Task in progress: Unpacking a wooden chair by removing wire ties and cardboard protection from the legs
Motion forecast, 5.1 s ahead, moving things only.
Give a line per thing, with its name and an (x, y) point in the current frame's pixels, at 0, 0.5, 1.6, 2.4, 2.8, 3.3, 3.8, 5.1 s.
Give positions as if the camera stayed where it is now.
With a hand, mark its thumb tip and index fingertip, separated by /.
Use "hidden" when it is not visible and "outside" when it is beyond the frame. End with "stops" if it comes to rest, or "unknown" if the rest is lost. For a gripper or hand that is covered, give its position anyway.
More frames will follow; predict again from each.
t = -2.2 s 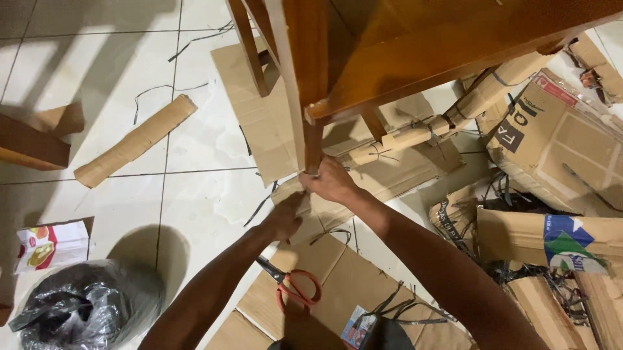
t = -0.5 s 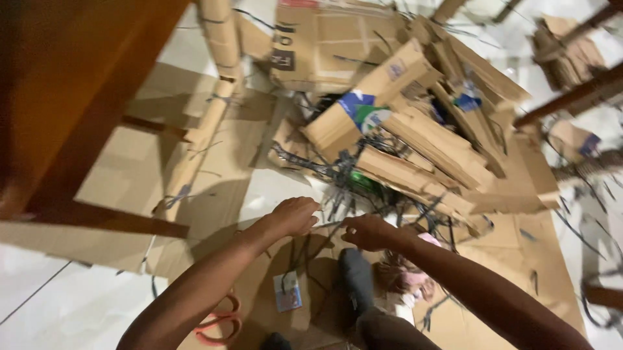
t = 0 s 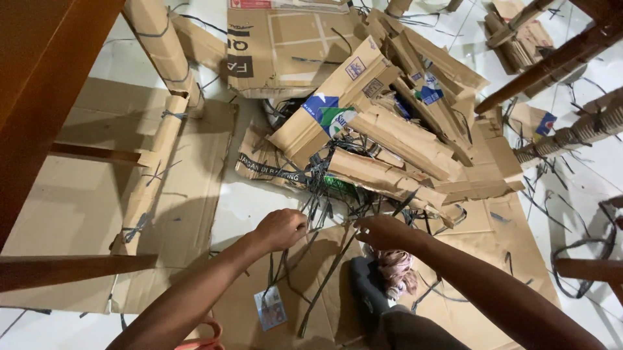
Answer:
cardboard piece with blue and green print: (333, 104) (333, 104) (177, 233) (34, 274) (42, 259) (46, 246) (33, 253) (31, 264)
left hand: (302, 227)/(300, 229) (278, 227)/(276, 230) (102, 262)/(99, 215) (35, 301)/outside (58, 276)/outside (80, 256)/(53, 243) (46, 260)/(36, 242) (65, 291)/(15, 276)
right hand: (361, 236)/(357, 228) (329, 192)/(337, 194) (199, 227)/(200, 225) (42, 279)/(57, 259) (22, 288)/(13, 240) outside/(45, 264) (5, 291)/(27, 253) (30, 299)/(25, 247)

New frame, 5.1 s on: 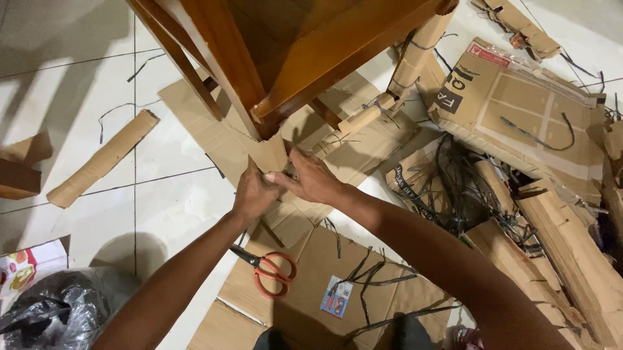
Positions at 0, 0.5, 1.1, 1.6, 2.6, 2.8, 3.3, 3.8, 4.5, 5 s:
cardboard piece with blue and green print: (269, 156) (272, 158) (276, 168) (272, 167) (271, 160) (272, 156) (275, 168) stops
left hand: (292, 184)/(272, 157) (287, 187)/(272, 168) (293, 200)/(262, 170) (271, 188)/(265, 175) (268, 178)/(251, 167) (271, 179)/(258, 172) (276, 200)/(267, 197) (278, 211)/(261, 207) (362, 226)/(360, 225) (414, 239)/(417, 236)
right hand: (274, 175)/(284, 144) (269, 174)/(292, 147) (275, 190)/(304, 148) (271, 186)/(295, 145) (279, 181)/(296, 155) (287, 185)/(302, 164) (291, 195)/(303, 174) (296, 203)/(309, 170) (384, 240)/(385, 230) (455, 233)/(454, 227)

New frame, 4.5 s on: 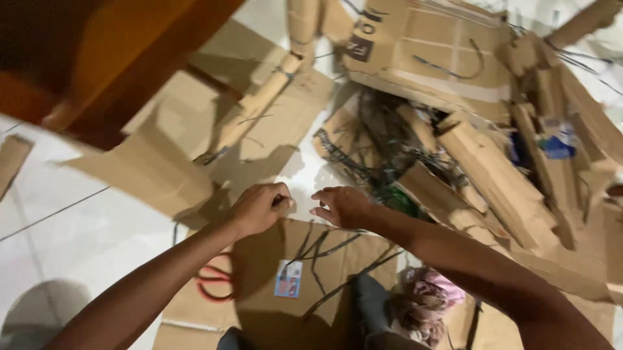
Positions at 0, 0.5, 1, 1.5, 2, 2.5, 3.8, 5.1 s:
cardboard piece with blue and green print: (151, 173) (151, 173) (151, 173) (151, 173) (151, 173) (151, 173) (161, 125) (157, 123)
black plastic tie strip: hidden (383, 179) (342, 177) (300, 187) (272, 178) (212, 136) (192, 147) (169, 127)
left hand: (287, 204)/(285, 202) (344, 200)/(346, 196) (332, 189)/(331, 188) (296, 163)/(303, 177) (271, 188)/(280, 196) (157, 213)/(133, 199) (173, 127)/(136, 111) (156, 124)/(91, 93)
right hand: (315, 209)/(315, 199) (380, 184)/(378, 177) (331, 217)/(322, 212) (331, 237)/(334, 238) (264, 179)/(261, 171) (192, 174)/(202, 138) (202, 124)/(191, 135) (142, 153)/(157, 134)

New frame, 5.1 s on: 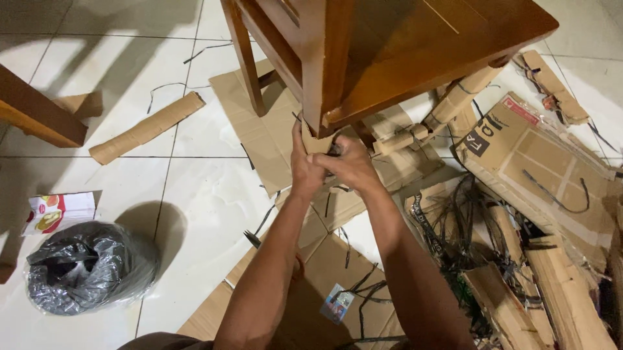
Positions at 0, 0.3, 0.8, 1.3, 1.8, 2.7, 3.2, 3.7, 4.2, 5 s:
black plastic tie strip: (333, 151) (332, 151) (327, 156) (321, 163) (309, 171) (297, 146) (297, 149) (334, 159) (342, 158) (339, 156)
left hand: (330, 145)/(300, 111) (328, 168)/(304, 120) (292, 137)/(296, 122) (294, 137)/(293, 134) (299, 150)/(303, 149) (285, 158)/(294, 167) (290, 147)/(286, 139) (300, 138)/(284, 126) (321, 145)/(300, 123) (330, 148)/(311, 128)
right hand: (309, 160)/(319, 152) (307, 160)/(325, 161) (301, 162)/(311, 157) (306, 161)/(309, 153) (311, 163)/(322, 154) (290, 175)/(295, 170) (306, 166)/(300, 169) (341, 160)/(334, 160) (351, 153)/(349, 145) (323, 163)/(336, 134)

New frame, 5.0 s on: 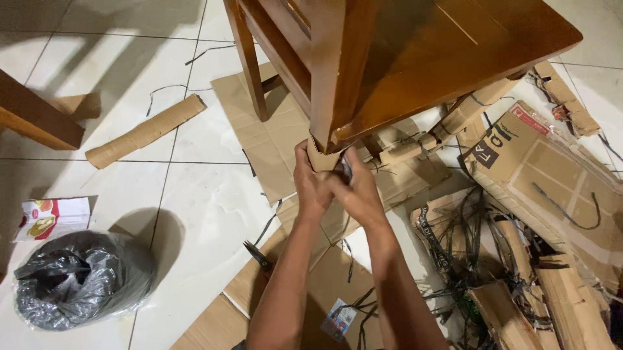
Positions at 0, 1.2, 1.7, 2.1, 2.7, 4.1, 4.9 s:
black plastic tie strip: (345, 170) (336, 174) (281, 142) (285, 149) (285, 169) (297, 207) (308, 195)
left hand: (336, 162)/(317, 141) (309, 134)/(320, 136) (299, 143)/(302, 143) (299, 143)/(299, 142) (303, 157)/(301, 157) (319, 187)/(320, 182) (312, 190)/(323, 178)
right hand: (327, 178)/(342, 147) (318, 179)/(320, 168) (311, 174)/(322, 161) (328, 181)/(331, 179) (322, 186)/(313, 187) (320, 187)/(315, 186) (326, 188)/(323, 190)

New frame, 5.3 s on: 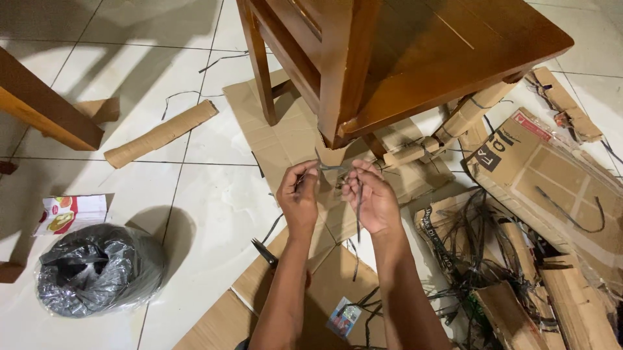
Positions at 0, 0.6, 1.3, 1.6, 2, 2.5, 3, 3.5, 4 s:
black plastic tie strip: (336, 169) (331, 167) (326, 167) (328, 166) (321, 169) (327, 169) stops
left hand: (314, 172)/(316, 162) (313, 158)/(304, 154) (310, 146)/(307, 152) (306, 156)/(303, 159) (304, 166)/(302, 166) (305, 162)/(292, 155) (289, 166)/(290, 168) (291, 173)/(291, 174) (298, 174)/(298, 179)
right hand: (359, 172)/(356, 161) (351, 146)/(347, 144) (340, 133)/(350, 136) (353, 151)/(356, 150) (334, 169)/(334, 175) (346, 172)/(337, 177) (360, 163)/(349, 173) (356, 162)/(347, 169) (352, 169)/(344, 172)

